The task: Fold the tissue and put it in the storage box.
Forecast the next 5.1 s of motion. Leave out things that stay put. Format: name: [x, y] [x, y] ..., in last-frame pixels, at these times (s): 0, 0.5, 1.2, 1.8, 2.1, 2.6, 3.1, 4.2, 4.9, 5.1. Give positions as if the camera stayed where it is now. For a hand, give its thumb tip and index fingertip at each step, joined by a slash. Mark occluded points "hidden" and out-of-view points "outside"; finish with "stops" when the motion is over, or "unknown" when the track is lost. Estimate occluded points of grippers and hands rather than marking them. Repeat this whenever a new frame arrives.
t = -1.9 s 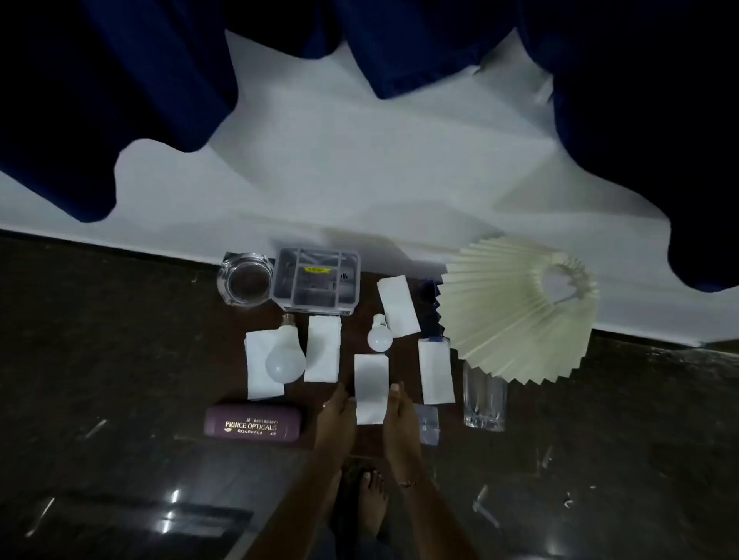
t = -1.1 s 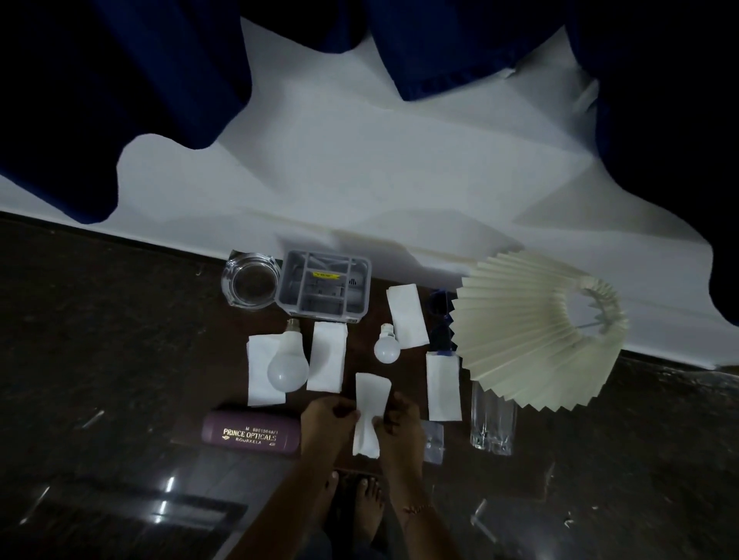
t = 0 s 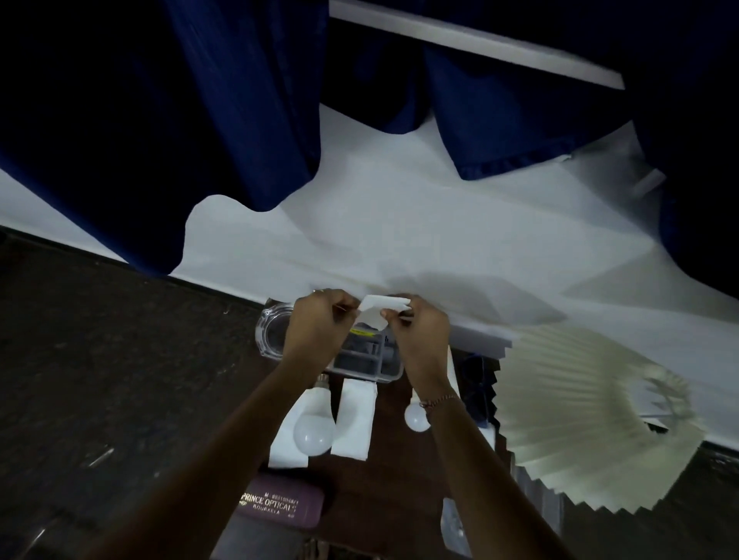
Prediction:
white folded tissue: [379, 309] [372, 312] [374, 302] [361, 317] stops
white folded tissue: [354, 419] [354, 419] [354, 419] [354, 419] [354, 419] [358, 397] [367, 415] [335, 325] [328, 335] [333, 337]
left hand: [354, 309]/[357, 302] [350, 307]/[353, 302] [352, 314]/[358, 301] [329, 363]/[338, 357] [336, 415]/[347, 400] [361, 414]/[358, 398] [356, 404]/[342, 372] [305, 308]/[313, 289] [303, 298]/[330, 314] [291, 304]/[304, 309]
right hand: [385, 309]/[389, 297] [383, 312]/[373, 302] [385, 311]/[379, 300] [389, 369]/[387, 353] [374, 431]/[365, 409] [357, 433]/[351, 414] [384, 447]/[374, 414] [347, 308]/[318, 299] [353, 308]/[309, 321] [359, 313]/[324, 320]

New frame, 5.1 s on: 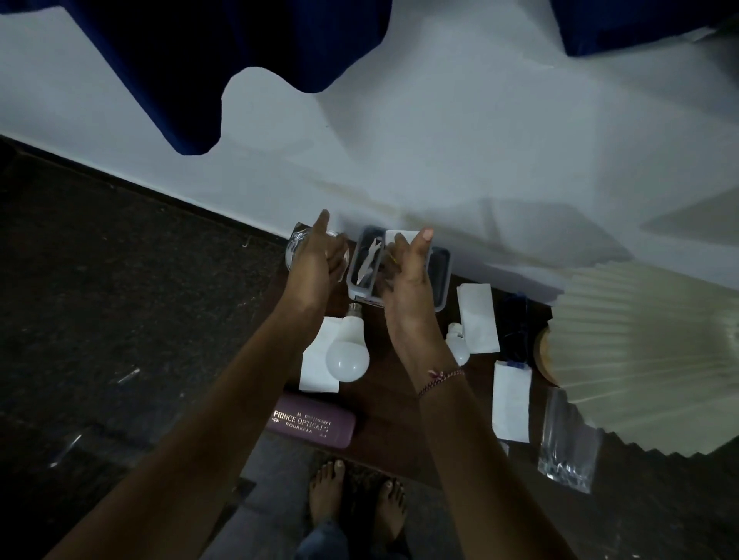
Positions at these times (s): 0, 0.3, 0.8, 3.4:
white folded tissue: [318, 358] [318, 358] [315, 347] [452, 287]
left hand: [334, 218]/[344, 228] [293, 301]/[305, 289] [292, 341]/[303, 340] [448, 255]/[483, 273]
right hand: [417, 227]/[374, 234] [353, 322]/[330, 311] [301, 367]/[292, 354] unknown

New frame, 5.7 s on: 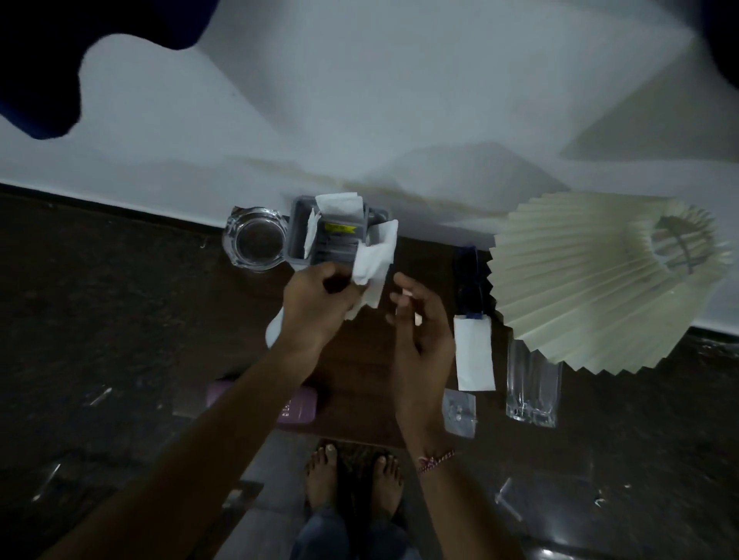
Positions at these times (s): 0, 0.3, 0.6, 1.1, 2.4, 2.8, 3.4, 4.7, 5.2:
white folded tissue: [368, 275] [317, 227] [318, 224] [340, 229] [333, 261] stops
white folded tissue: [473, 353] [473, 353] [473, 353] [473, 353] [473, 353] [470, 330] [445, 319] [332, 227] [329, 232]
left hand: [364, 279]/[364, 269] [316, 233]/[316, 227] [313, 232]/[312, 222] [325, 243]/[320, 227] [413, 342]/[426, 337] [444, 347]/[452, 350] [439, 344]/[446, 336] [313, 222]/[319, 211] [313, 242]/[322, 217]
right hand: [403, 294]/[401, 274] [375, 237]/[388, 204] [346, 242]/[367, 197] [354, 241]/[356, 205] [446, 340]/[438, 324] [455, 353]/[447, 342] [442, 349]/[435, 321] [357, 227]/[348, 201] [354, 238]/[347, 213]

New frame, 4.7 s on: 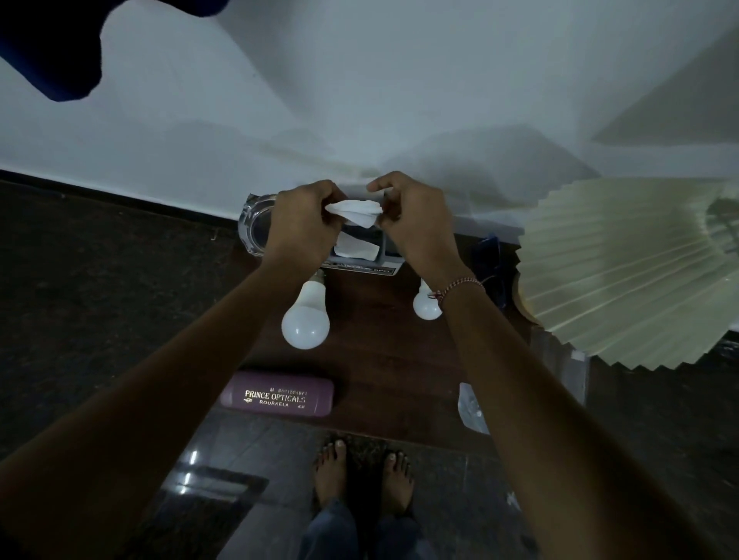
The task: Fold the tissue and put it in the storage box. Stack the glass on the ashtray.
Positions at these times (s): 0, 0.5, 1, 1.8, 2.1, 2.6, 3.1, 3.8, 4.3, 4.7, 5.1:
white folded tissue: [356, 212] [352, 218] [355, 229] stops
clear drinking glass: [562, 367] [562, 367] [562, 367] [562, 367] [562, 367] [562, 367] [558, 386] [447, 377] [301, 301] [244, 184] [258, 201]
left hand: [337, 207]/[343, 196] [336, 228]/[345, 202] [331, 239]/[338, 200] [394, 382]/[399, 369] [444, 392]/[451, 387] [535, 380]/[534, 367] [535, 386]/[563, 390] [411, 367]/[432, 393] [257, 253]/[259, 293] [207, 177]/[207, 197] [232, 189]/[226, 193]
right hand: [381, 214]/[372, 187] [378, 225]/[370, 199] [401, 233]/[394, 205] [428, 385]/[414, 367] [478, 405]/[468, 385] [591, 395]/[601, 381] [588, 394]/[565, 397] [469, 379]/[454, 373] [305, 301]/[318, 264] [231, 150]/[254, 156] [256, 185]/[273, 181]

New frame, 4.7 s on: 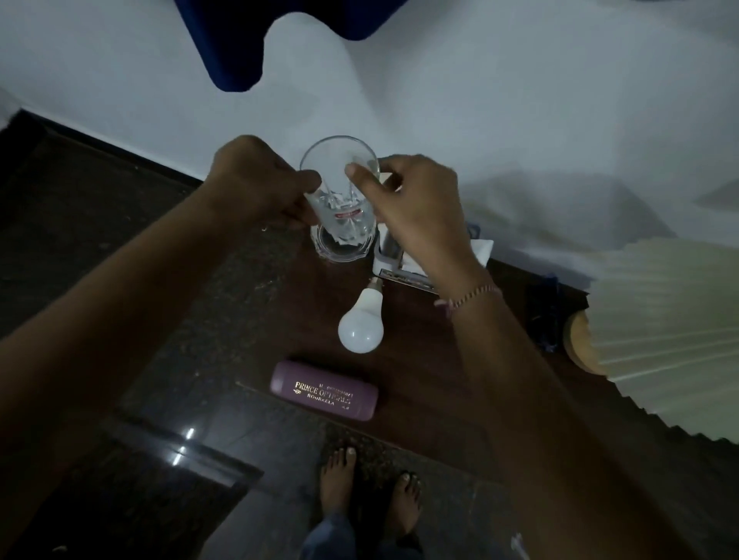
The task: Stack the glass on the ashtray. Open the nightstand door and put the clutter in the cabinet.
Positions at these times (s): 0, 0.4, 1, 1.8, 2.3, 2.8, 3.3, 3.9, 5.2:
clear drinking glass: [341, 191] [339, 206] [338, 215] stops
dark wooden nightstand door: hidden hidden hidden hidden hidden [323, 421] [323, 421] [314, 428] [237, 500]
dark wooden nightstand door: hidden hidden hidden hidden hidden [527, 487] [527, 487] [515, 497] outside
left hand: [318, 181]/[315, 199] [325, 193]/[318, 195] [328, 205]/[316, 208] [352, 230]/[354, 224] [449, 377]/[447, 367] [431, 476]/[436, 506] [431, 454]/[414, 435] [392, 487]/[363, 476] outside
right hand: [351, 162]/[361, 169] [349, 193]/[362, 191] [364, 206]/[360, 208] [392, 214]/[402, 191] [481, 361]/[483, 339] [474, 480]/[457, 480] [447, 458]/[438, 444] [427, 500]/[443, 501] outside

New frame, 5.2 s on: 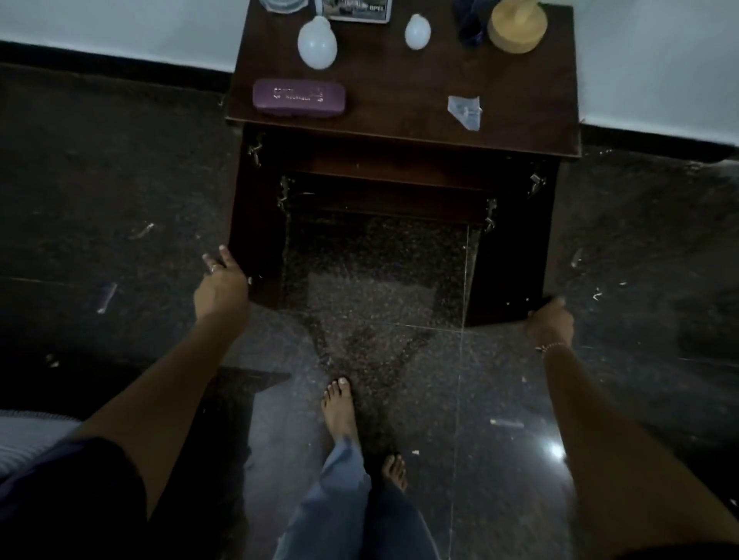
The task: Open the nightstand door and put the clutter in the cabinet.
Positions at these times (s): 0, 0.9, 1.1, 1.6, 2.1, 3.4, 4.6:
small clear plastic packet: [464, 112] [464, 112] [464, 112] [461, 119] [407, 180] [384, 151] [380, 153]
dark wooden nightstand door: [256, 225] [258, 207] stops
left hand: [229, 291]/[217, 246] [419, 150]/[406, 124] [438, 126]/[429, 108] [458, 116]/[463, 117] [391, 182]/[403, 174] [367, 155]/[368, 149] [366, 171]/[380, 167]
right hand: [536, 319]/[548, 312] [480, 161]/[496, 140] [481, 140]/[487, 119] [467, 122]/[475, 111] [410, 190]/[419, 169] [390, 162]/[397, 144] [395, 178]/[389, 173]

